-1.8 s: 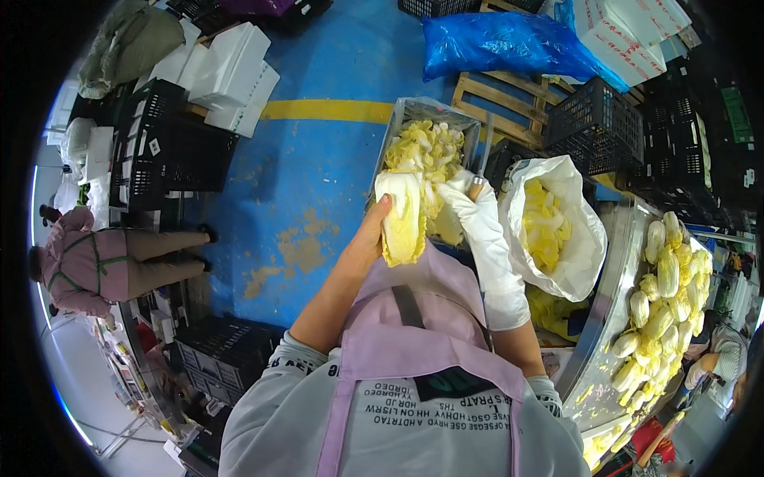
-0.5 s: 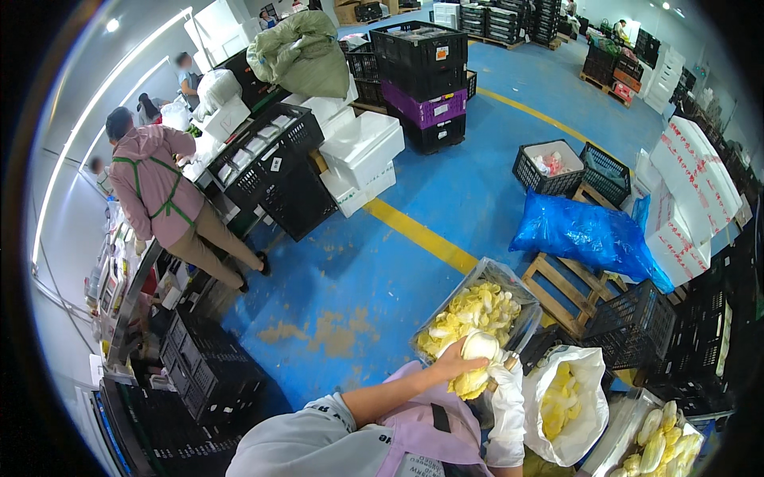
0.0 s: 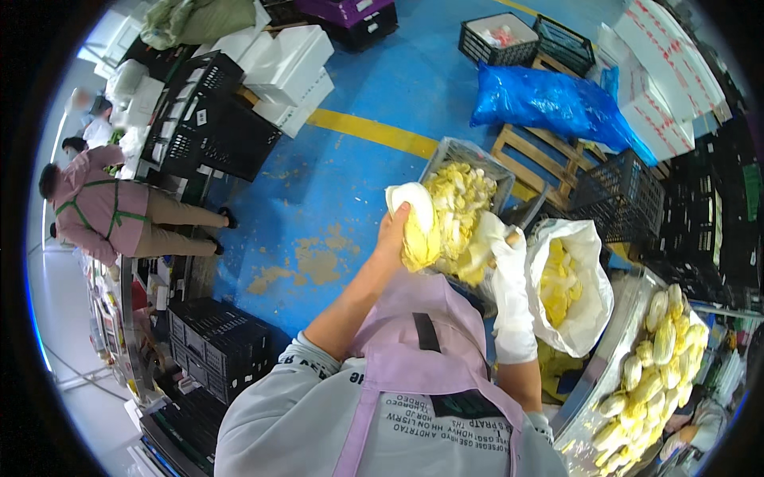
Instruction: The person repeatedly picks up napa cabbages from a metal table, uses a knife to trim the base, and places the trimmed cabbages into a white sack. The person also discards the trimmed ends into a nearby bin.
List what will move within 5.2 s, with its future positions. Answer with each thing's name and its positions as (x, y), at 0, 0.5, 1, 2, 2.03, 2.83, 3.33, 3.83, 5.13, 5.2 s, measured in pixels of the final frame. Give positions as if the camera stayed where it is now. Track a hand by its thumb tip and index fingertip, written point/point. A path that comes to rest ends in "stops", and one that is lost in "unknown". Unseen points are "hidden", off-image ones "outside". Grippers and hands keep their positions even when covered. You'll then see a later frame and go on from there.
pale yellow napa cabbage: (415, 224) (460, 248) (477, 258) (484, 264) (484, 264) (500, 275) (479, 253) (515, 265) (581, 312) (583, 313)
curved knife with wooden handle: (529, 215) (506, 224) (519, 228) (523, 222) (522, 225) (535, 246) (527, 236) (562, 256) (612, 289) (614, 291)
left hand: (408, 205)/(417, 201) (462, 232)/(460, 220) (476, 260)/(475, 232) (475, 264)/(464, 228) (475, 263)/(468, 229) (463, 222)/(447, 197) (477, 229)/(483, 228) (526, 267)/(516, 237) (587, 312)/(580, 287) (587, 313)/(581, 288)
right hand: (493, 235)/(497, 222) (473, 249)/(472, 234) (496, 260)/(499, 247) (499, 268)/(497, 251) (500, 267)/(498, 250) (520, 267)/(507, 255) (485, 263)/(492, 243) (525, 283)/(529, 268) (594, 319)/(592, 300) (594, 319)/(593, 303)

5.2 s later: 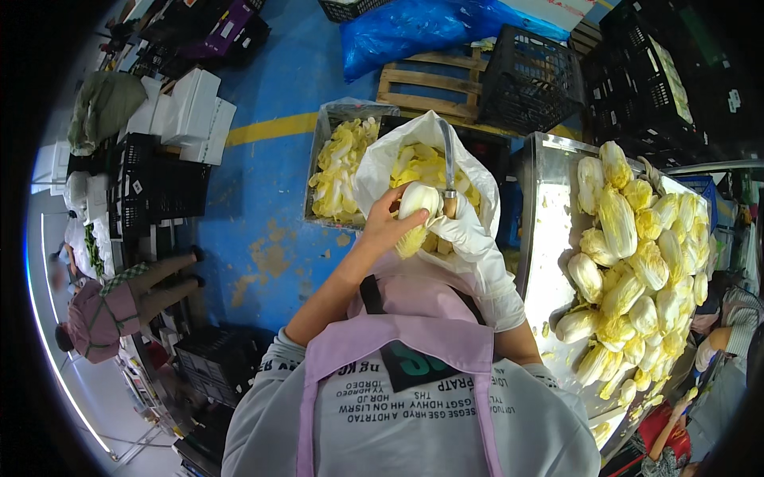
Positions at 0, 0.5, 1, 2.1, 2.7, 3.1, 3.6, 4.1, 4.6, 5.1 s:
pale yellow napa cabbage: (417, 215) (410, 209) (421, 209) (403, 212) (407, 214) (413, 215) (411, 215) (401, 216) (419, 214) (417, 203)
curved knife with wooden handle: (449, 173) (457, 176) (452, 194) (441, 171) (443, 176) (449, 175) (448, 183) (473, 177) (449, 181) (468, 179)
left hand: (424, 213)/(416, 187) (411, 193)/(414, 186) (430, 204)/(412, 184) (407, 199)/(404, 182) (405, 199)/(405, 189) (414, 201)/(409, 187) (423, 213)/(405, 194) (397, 200)/(410, 199) (435, 210)/(423, 196) (410, 185)/(419, 181)
right hand: (427, 217)/(425, 198) (432, 208)/(432, 196) (434, 223)/(431, 198) (422, 209)/(422, 202) (422, 219)/(421, 200) (434, 223)/(434, 204) (428, 219)/(428, 203) (446, 198)/(449, 189) (435, 222)/(433, 203) (451, 206)/(453, 190)

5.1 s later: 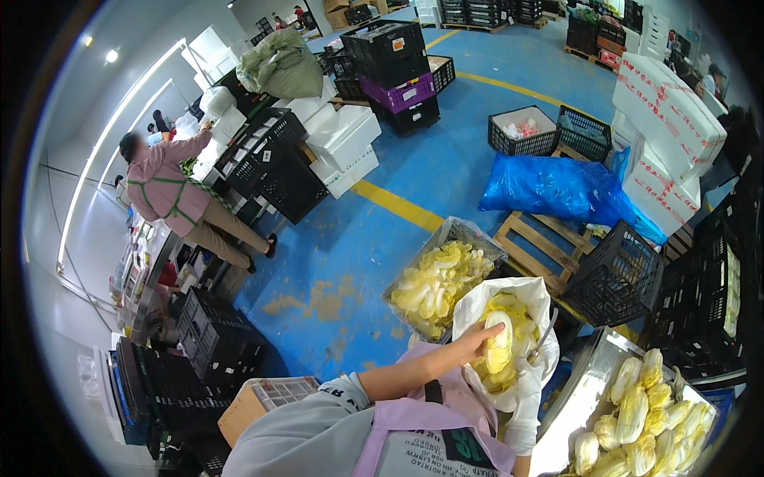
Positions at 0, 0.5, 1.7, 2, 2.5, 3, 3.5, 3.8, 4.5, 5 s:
pale yellow napa cabbage: (498, 341) (489, 335) (480, 324) (472, 314) (492, 345) (492, 351) (494, 350) (484, 341) (484, 343) (489, 345)
curved knife with wooden handle: (541, 341) (516, 344) (509, 360) (528, 364) (532, 345) (526, 346) (531, 347) (530, 348) (519, 349) (530, 344)
left hand: (502, 325)/(507, 326) (505, 334)/(487, 329) (494, 321)/(480, 314) (477, 303)/(472, 296) (498, 337)/(502, 325) (502, 349)/(504, 334) (503, 346)/(502, 334) (490, 323)/(498, 325) (487, 338)/(496, 328) (501, 348)/(500, 333)
right hand: (518, 355)/(525, 344) (491, 362)/(504, 350) (487, 365)/(496, 361) (498, 365)/(510, 356) (498, 357)/(503, 350) (498, 361)/(499, 360) (505, 360)/(505, 360) (502, 358)/(502, 352) (491, 366)/(494, 357) (504, 362)/(505, 360)

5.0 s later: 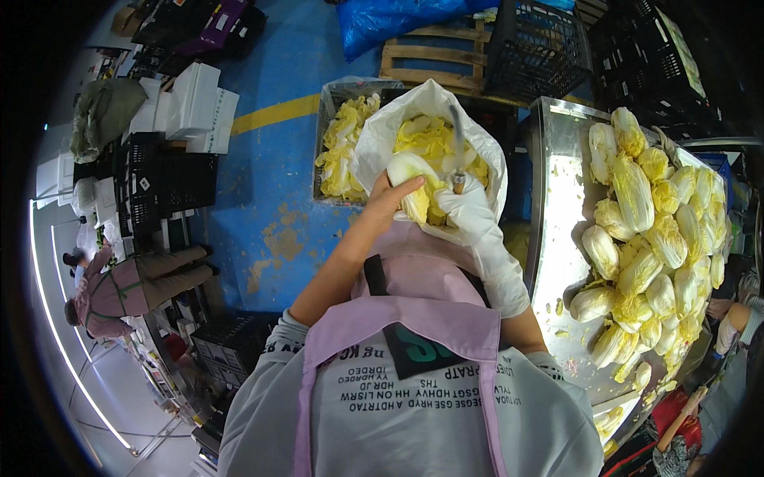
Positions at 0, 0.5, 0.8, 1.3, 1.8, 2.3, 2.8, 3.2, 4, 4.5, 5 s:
pale yellow napa cabbage: (411, 185) (376, 167) (396, 186) (410, 199) (394, 188) (402, 182) (457, 179) (473, 203) (586, 429) hidden hidden
curved knife with wooden handle: (458, 157) (475, 161) (432, 186) (418, 193) (441, 173) (447, 172) (490, 172) (519, 201) (575, 446) (599, 363) (597, 379)
left hand: (424, 181)/(417, 164) (379, 181)/(365, 157) (402, 205)/(401, 176) (410, 223)/(418, 198) (406, 200)/(416, 181) (410, 178)/(425, 166) (413, 166)/(423, 163) (421, 174)/(426, 161) (420, 167)/(421, 160) (467, 203)/(468, 195) (544, 301)/(570, 282)
right hand: (440, 193)/(441, 190) (457, 195)/(461, 193) (435, 209)/(448, 198) (434, 207)/(436, 203) (454, 187)/(438, 207) (459, 186)/(449, 215) (466, 180)/(458, 174) (487, 210)/(489, 204) (585, 435)/(581, 429) (591, 347)/(605, 352) (581, 371)/(584, 367)

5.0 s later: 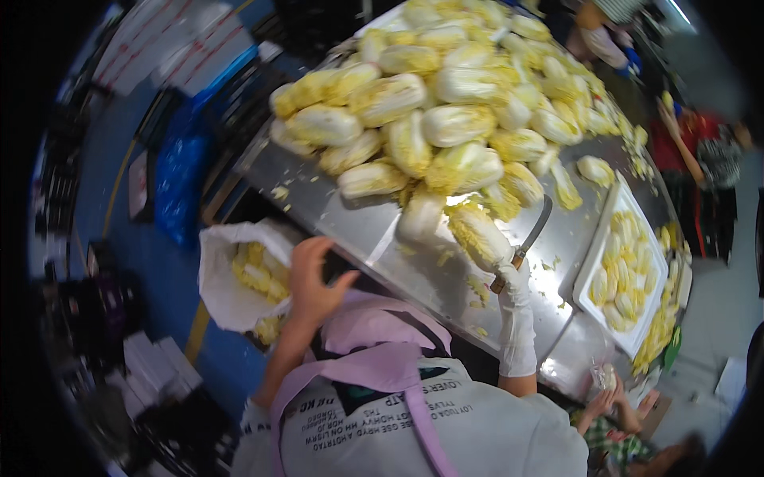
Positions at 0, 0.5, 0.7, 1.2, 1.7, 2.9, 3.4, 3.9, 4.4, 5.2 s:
curved knife with wooden handle: (525, 244) (333, 235) (278, 254) (239, 313) (240, 308) (230, 242) (217, 269) (228, 252) (231, 236) (227, 261)
pale yellow napa cabbage: (480, 236) (302, 278) (245, 296) (228, 320) (222, 323) (227, 312) (220, 311) stops
left hand: (349, 275)/(335, 245) (318, 286)/(296, 259) (268, 297)/(248, 280) (248, 324)/(235, 308) (243, 325)/(235, 310) (227, 298)/(231, 289) (233, 295)/(229, 285) (225, 298)/(226, 285) (218, 301)/(218, 291) (225, 295)/(227, 286)
right hand: (496, 261)/(500, 253) (328, 276)/(333, 275) (290, 285)/(294, 284) (254, 307)/(253, 301) (250, 308)/(252, 304) (231, 277)/(231, 266) (220, 301)/(221, 289) (235, 287)/(231, 280) (236, 269)/(229, 262) (233, 294)/(234, 284)

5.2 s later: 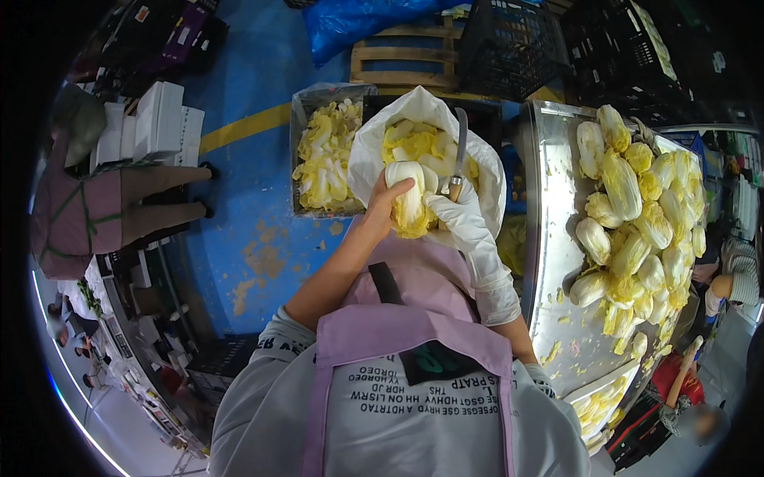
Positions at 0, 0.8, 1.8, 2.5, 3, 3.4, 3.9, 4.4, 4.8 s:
curved knife with wooden handle: (458, 161) (483, 156) (451, 170) (472, 170) (447, 162) (448, 167) (454, 166) (443, 172) (462, 165)
left hand: (413, 183)/(406, 166) (374, 171)/(396, 161) (421, 190)/(420, 167) (386, 170)/(406, 169) (407, 176)/(413, 165) (409, 177)/(418, 173) (385, 170)/(409, 167) (413, 187)/(414, 167) (387, 172)/(411, 172)
right hand: (430, 194)/(435, 183) (452, 184)/(453, 170) (427, 203)/(427, 191) (446, 197)/(452, 183) (418, 200)/(428, 179) (424, 204)/(427, 188) (424, 195)/(433, 182) (416, 206)/(421, 195) (438, 199)/(440, 188)

